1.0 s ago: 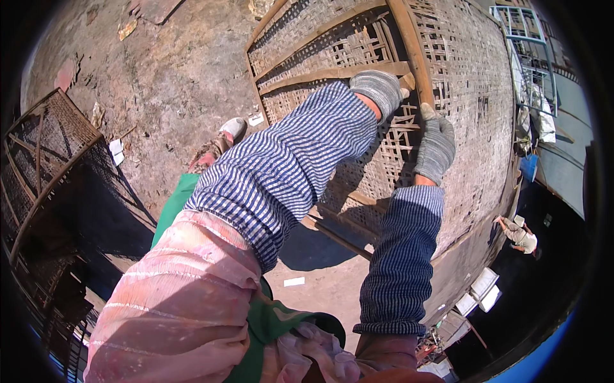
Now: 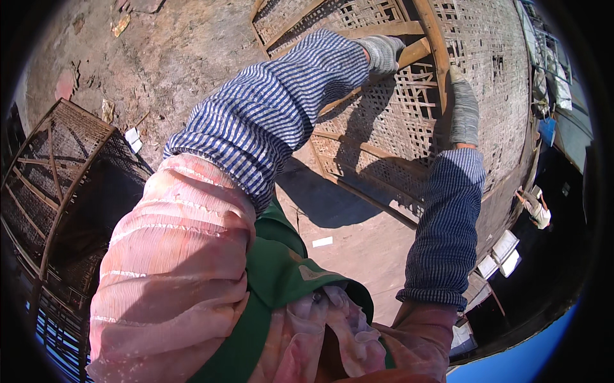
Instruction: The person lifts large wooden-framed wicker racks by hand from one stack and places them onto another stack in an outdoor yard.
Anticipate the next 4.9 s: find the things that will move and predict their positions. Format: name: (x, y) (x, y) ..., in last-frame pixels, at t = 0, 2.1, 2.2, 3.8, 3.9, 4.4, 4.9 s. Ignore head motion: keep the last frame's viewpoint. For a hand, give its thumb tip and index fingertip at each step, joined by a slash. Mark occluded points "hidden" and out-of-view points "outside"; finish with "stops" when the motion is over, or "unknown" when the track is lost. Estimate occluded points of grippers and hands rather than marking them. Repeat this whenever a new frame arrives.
wood-framed wicker rack: (365, 101) (343, 241) (343, 265) (265, 201) (267, 196) (254, 203) (127, 221)
left hand: (395, 67)/(397, 47) (265, 82)/(279, 103) (266, 82)/(273, 102) (170, 137)/(190, 125) (169, 142)/(184, 126) (163, 158)/(173, 138) (60, 230)/(65, 196)
right hand: (456, 69)/(448, 71) (375, 270)/(405, 241) (390, 328)/(430, 313) (307, 255)/(311, 254) (306, 251)/(309, 250) (327, 242)/(331, 244) (349, 204)/(356, 205)

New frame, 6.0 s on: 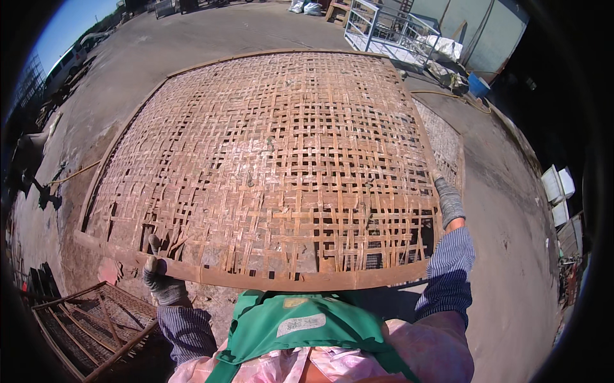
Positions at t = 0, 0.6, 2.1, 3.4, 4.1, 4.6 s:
wood-framed wicker rack: (269, 161) (237, 192) (174, 193) stops
left hand: (150, 263)/(150, 246) (162, 209)/(167, 197) (145, 375)/(149, 373) outside (100, 382)/(98, 381) outside
right hand: (434, 179)/(432, 177) (413, 265)/(418, 265) (158, 237)/(167, 219) (136, 342)/(142, 333) (130, 325)/(134, 317) (91, 380)/(92, 374)

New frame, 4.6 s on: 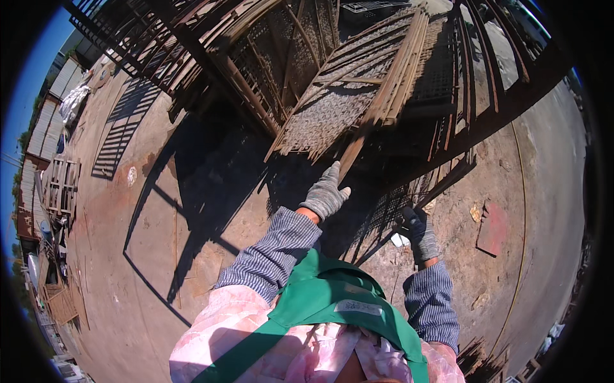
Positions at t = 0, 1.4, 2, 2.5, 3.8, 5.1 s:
bamboo-framed wicker rack: (283, 57) (283, 57) (283, 57) (282, 51) (314, 67) (271, 47)
wicker rack with frayed edge: (341, 91) (310, 68) (313, 80) (299, 74) (344, 68) (344, 68)
left hand: (347, 188)/(332, 162) (232, 145)/(238, 145) (222, 63)/(213, 43) (240, 69)/(230, 45) (234, 117)/(237, 104) (265, 124)/(266, 129)
right hand: (407, 212)/(408, 206) (329, 96)/(339, 99) (320, 136)/(335, 136) (306, 111)/(322, 110) (332, 81)/(346, 92) (290, 87)/(316, 93)

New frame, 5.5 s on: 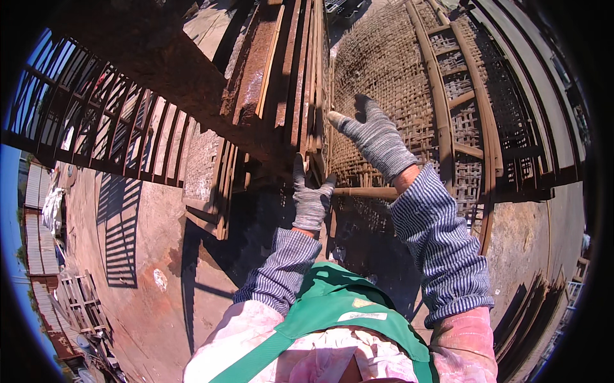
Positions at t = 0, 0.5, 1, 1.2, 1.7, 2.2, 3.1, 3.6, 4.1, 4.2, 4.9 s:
bamboo-framed wicker rack: (318, 86) (360, 96) (363, 104) (354, 107) (377, 114) (383, 113) (421, 128) (407, 107) (351, 115) (354, 111) (357, 101)
bamboo-framed wicker rack: (386, 91) (386, 91) (386, 91) (386, 91) (386, 91) (386, 91) (386, 91) (386, 91) (386, 91) (386, 91) (452, 134)
left hand: (333, 179)/(302, 158) (370, 181)/(358, 167) (366, 183)/(375, 189) (365, 183)/(371, 186) (251, 226)/(238, 219) (233, 218)/(207, 203) (458, 210)/(466, 188) (435, 185)/(434, 182) (340, 147)/(341, 146) (338, 147)/(339, 144) (336, 133)/(350, 116)
right hand: (335, 119)/(362, 99) (397, 106)/(405, 99) (407, 123)/(419, 120) (408, 117)/(417, 116) (426, 120)/(433, 118) (455, 179)/(461, 174) (446, 330)/(443, 329) (472, 268)/(475, 264) (469, 218)/(486, 209) (463, 209)/(482, 198) (428, 170)/(438, 167)

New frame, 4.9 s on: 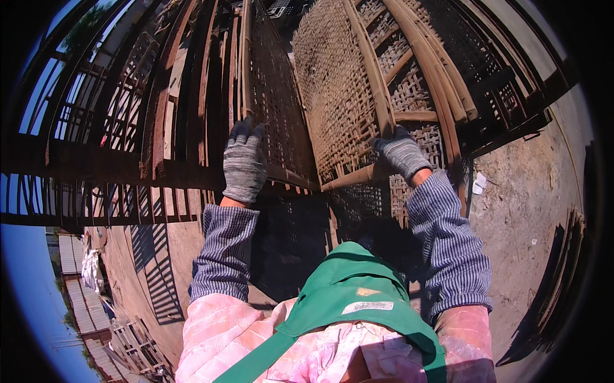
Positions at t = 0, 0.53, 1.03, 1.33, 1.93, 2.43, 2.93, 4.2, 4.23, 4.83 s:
bamboo-framed wicker rack: (276, 105) (239, 80) (236, 77) (234, 85) (235, 100) (238, 82) (220, 80) (237, 50) (242, 42) hidden
bamboo-framed wicker rack: (341, 101) (290, 114) (282, 107) (281, 114) (281, 135) (250, 82) (235, 76) (252, 45) (258, 39) hidden
wicker rack with frayed edge: (411, 96) (411, 96) (411, 96) (411, 96) (369, 136) (292, 143) (276, 124) (297, 96) (288, 95) (245, 61)
slatted wicker rack: hidden hidden hidden hidden hidden (373, 112) (361, 98) (350, 72) (333, 64) (296, 83)
bamboo-framed wicker rack: hidden hidden hidden hidden hidden hidden hidden (395, 51) (395, 51) (376, 71)
left hand: (254, 146)/(260, 126) (236, 147)/(232, 129) (248, 148)/(241, 123) (245, 150)/(245, 127) (252, 143)/(250, 122) (266, 133)/(253, 116) (253, 130)/(251, 120) (257, 129)/(247, 113) (263, 118)/(251, 101) (274, 130)/(274, 113)
right hand: (376, 141)/(392, 132) (249, 181)/(274, 153) (261, 189)/(281, 160) (443, 167)/(459, 158) (434, 192)/(436, 195) (261, 241)/(282, 234) (413, 109)/(426, 97) (354, 91)/(353, 95) (339, 106)/(337, 108) (442, 83)/(452, 68)

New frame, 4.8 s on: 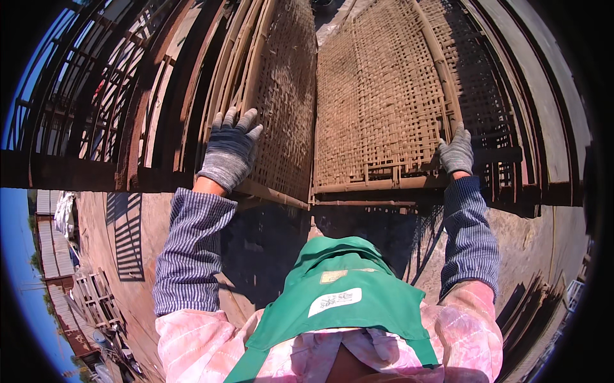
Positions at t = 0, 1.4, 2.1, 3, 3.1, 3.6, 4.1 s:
slatted wicker rack: (286, 105) (257, 62) (259, 63) (271, 47) (272, 44) (272, 41) (289, 45)
bamboo-framed wicker rack: (379, 105) (299, 101) (303, 106) (313, 105) (315, 104) (318, 102) (316, 89)
bamboo-framed wicker rack: hidden (390, 115) (390, 115) (398, 128) (400, 128) (399, 121) (359, 97)
left hand: (253, 145)/(258, 126) (248, 149)/(265, 121) (247, 150)/(265, 123) (241, 138)/(257, 123) (243, 137)/(257, 124) (257, 143)/(254, 126) (269, 135)/(271, 120)
right hand: (445, 136)/(463, 124) (253, 185)/(264, 162) (405, 134)/(427, 119) (434, 152)/(447, 147) (435, 152)/(448, 148) (414, 153)/(427, 140) (333, 172)/(347, 138)

